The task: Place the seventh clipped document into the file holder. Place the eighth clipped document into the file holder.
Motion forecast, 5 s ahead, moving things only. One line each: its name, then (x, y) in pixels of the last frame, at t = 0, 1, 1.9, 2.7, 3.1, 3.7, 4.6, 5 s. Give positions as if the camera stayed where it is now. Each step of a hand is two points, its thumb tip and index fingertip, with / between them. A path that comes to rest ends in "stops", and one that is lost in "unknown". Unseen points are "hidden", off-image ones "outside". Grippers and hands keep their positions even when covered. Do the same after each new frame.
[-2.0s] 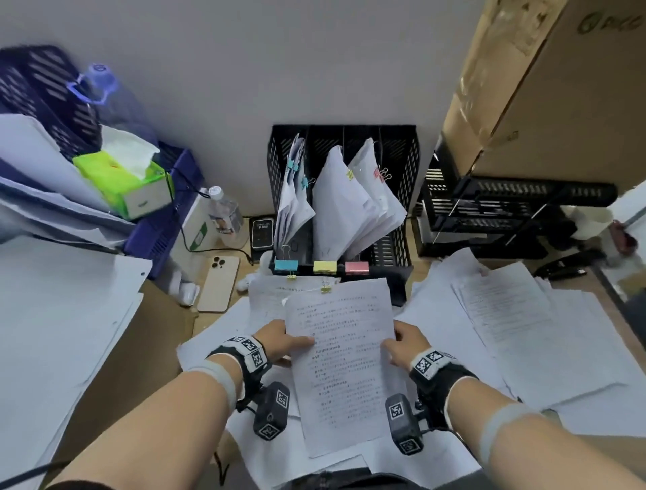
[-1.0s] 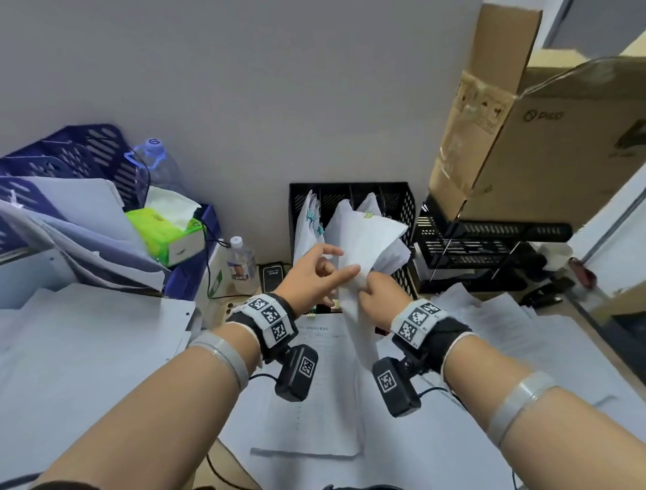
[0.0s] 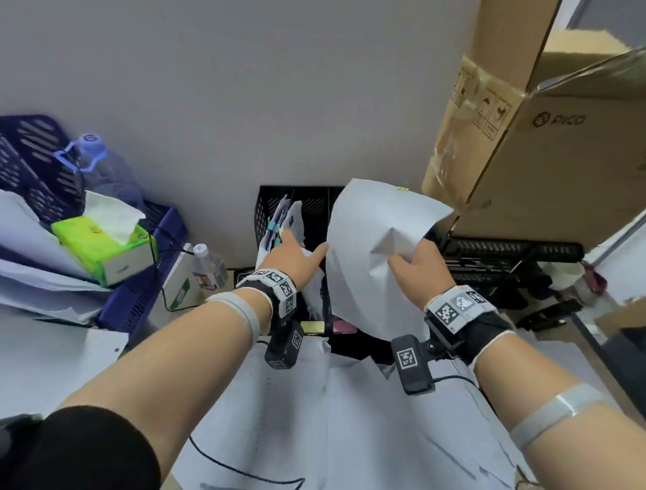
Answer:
text document with yellow clip: (376, 258) (322, 216) (300, 283) (300, 283) (300, 283) (300, 283) hidden hidden
table document with yellow clip: (283, 414) (283, 414) (283, 414) (280, 417) (297, 420) (335, 347) (384, 284) (361, 267)
left hand: (324, 247)/(285, 228) (304, 245)/(286, 201) (249, 302)/(241, 300) (246, 376)/(234, 357) (266, 378)/(264, 378) (303, 335)/(307, 336) (351, 297)/(338, 284) (305, 278)/(302, 274)
right hand: (397, 257)/(397, 266) (321, 237)/(320, 255) (324, 358)/(323, 374) (321, 383)/(323, 381) (344, 384)/(341, 374) (303, 394)/(343, 331) (385, 313)/(376, 307) (375, 284)/(365, 282)

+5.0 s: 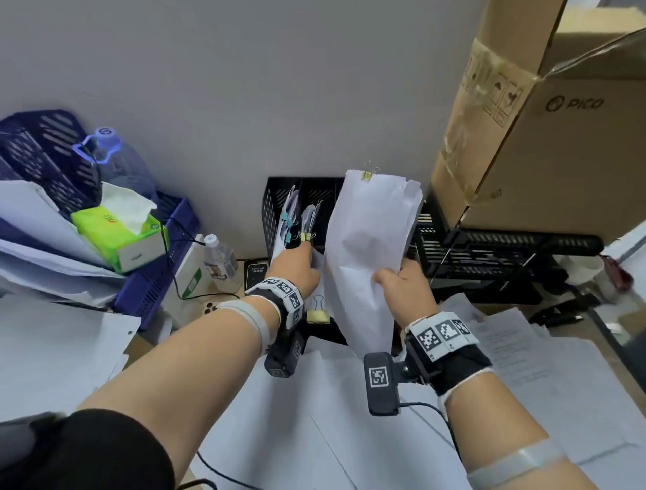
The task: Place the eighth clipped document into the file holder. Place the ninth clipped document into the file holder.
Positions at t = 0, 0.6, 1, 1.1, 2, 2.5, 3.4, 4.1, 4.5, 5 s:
table document with yellow clip: (365, 258) (335, 221) (334, 228) (331, 243) (329, 252) stops
text document with pink clip: (535, 369) (535, 369) (535, 369) (535, 369) (535, 369) (535, 369) (512, 378) (433, 420) (358, 407) (346, 384)
left hand: (310, 268)/(307, 264) (304, 251)/(303, 245) (305, 250)/(306, 244) (306, 250)/(307, 246) (363, 299)/(364, 295) (403, 403)/(405, 396) (487, 388)/(489, 388) (397, 406)/(408, 391) (326, 394)/(330, 383) (309, 349)/(304, 362)
right hand: (377, 274)/(368, 271) (337, 246)/(342, 255) (338, 266)/(342, 276) (340, 280)/(346, 287) (358, 329)/(350, 334) (451, 437)/(449, 428) (544, 424)/(535, 408) (489, 414)/(494, 405) (414, 399)/(400, 385) (394, 361)/(391, 357)

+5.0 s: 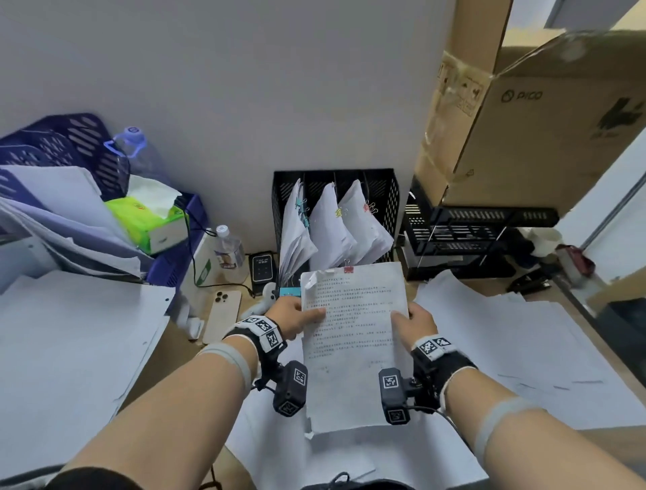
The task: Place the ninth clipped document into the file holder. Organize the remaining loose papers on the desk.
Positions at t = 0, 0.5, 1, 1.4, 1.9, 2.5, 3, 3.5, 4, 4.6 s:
text document with pink clip: (355, 346) (399, 253) (437, 243) (413, 221) (368, 199) (364, 216) (368, 239) stops
stack of loose white papers: (343, 455) (343, 455) (343, 455) (343, 455) (343, 455) (343, 455) (343, 455) (343, 455) (328, 402) (276, 402)
left hand: (324, 309)/(320, 320) (384, 259)/(373, 277) (403, 268)/(402, 218) (386, 243)/(366, 231) (337, 238)/(333, 226) (340, 226)/(340, 221) (371, 249)/(356, 241) (335, 380)/(306, 362) (303, 374)/(295, 371) (246, 402)/(231, 412)
right hand: (396, 314)/(394, 313) (351, 296)/(394, 253) (436, 264)/(433, 268) (415, 251)/(415, 257) (375, 220)/(373, 226) (355, 244)/(361, 245) (371, 273)/(377, 277) (405, 398)/(423, 383) (372, 408)/(375, 405) (312, 401)/(312, 375)

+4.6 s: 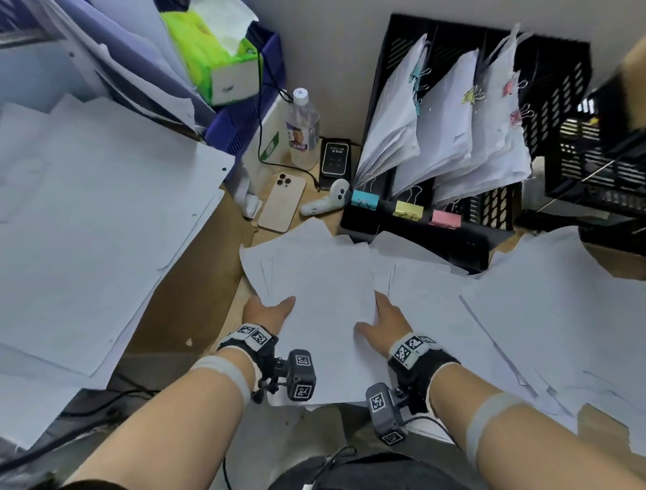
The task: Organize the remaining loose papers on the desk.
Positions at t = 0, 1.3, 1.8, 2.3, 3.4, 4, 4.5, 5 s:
stack of loose white papers: (323, 313) (351, 300) (389, 338) (365, 338) (396, 250) (411, 253) (409, 253) (503, 284)
left hand: (291, 298)/(275, 300) (323, 275)/(313, 269) (364, 309)/(330, 293) (349, 309)/(332, 290) (387, 253)/(366, 226) (404, 248)/(369, 215) (393, 248)/(387, 223) (466, 283)/(463, 272)
right hand: (359, 323)/(365, 296) (401, 312)/(397, 298) (454, 349)/(464, 356) (416, 328)/(431, 305) (461, 271)/(473, 241) (482, 261)/(494, 233) (454, 272)/(461, 252) (550, 324)/(548, 317)

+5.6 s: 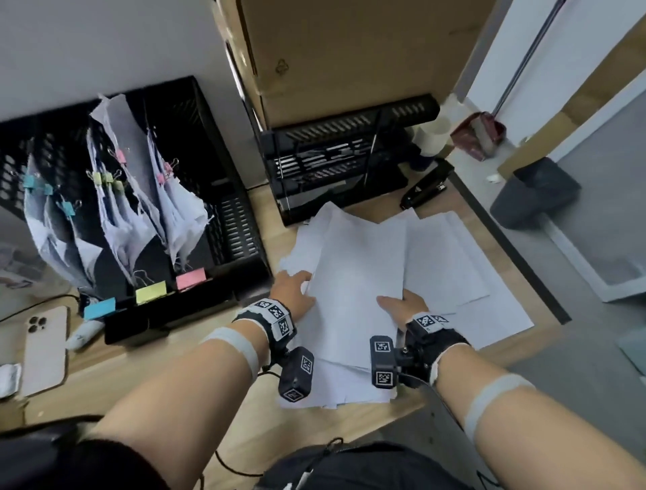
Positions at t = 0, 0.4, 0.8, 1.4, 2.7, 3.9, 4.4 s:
stack of loose white papers: (353, 288) (349, 284) (362, 287) (385, 269) (381, 272) (394, 283) (392, 290)
left hand: (314, 298)/(311, 279) (312, 296)/(306, 284) (326, 295)/(311, 285) (351, 263)/(346, 235) (332, 284)/(314, 269) (346, 292)/(358, 275) (337, 293)/(342, 287)
right hand: (382, 300)/(384, 298) (375, 298)/(382, 294) (390, 305)/(393, 298) (424, 294)/(437, 268) (411, 299)/(414, 304) (426, 308)/(427, 299) (424, 318)/(445, 308)

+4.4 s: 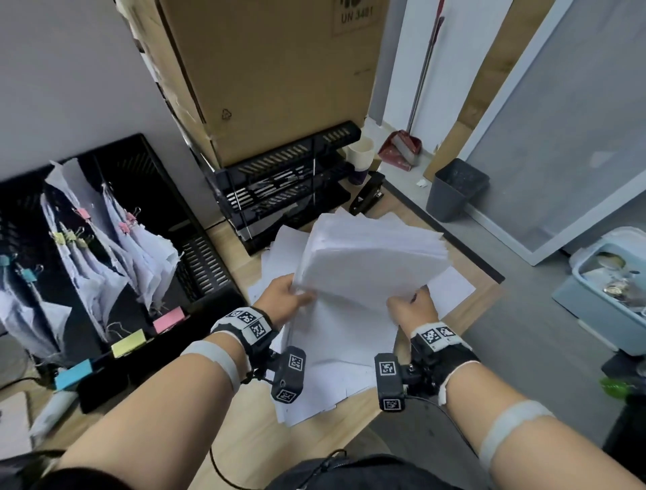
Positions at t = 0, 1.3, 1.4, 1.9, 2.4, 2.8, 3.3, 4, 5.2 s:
stack of loose white papers: (358, 283) (337, 261) (345, 253) (356, 281) (357, 285) (353, 257) (341, 256) (355, 267) (361, 229)
left hand: (312, 298)/(316, 291) (308, 264)/(306, 258) (310, 247)/(307, 240) (324, 281)/(310, 256) (325, 282)/(315, 263) (318, 247)/(275, 225) (302, 259)/(292, 232) (322, 258)/(316, 240) (320, 286)/(314, 276)
right hand: (390, 299)/(405, 288) (372, 280)/(372, 287) (378, 268)/(376, 272) (385, 298)/(387, 297) (375, 286)/(398, 294) (383, 269)/(383, 273) (387, 265)/(394, 268) (397, 277)/(394, 260) (398, 250)/(394, 250)

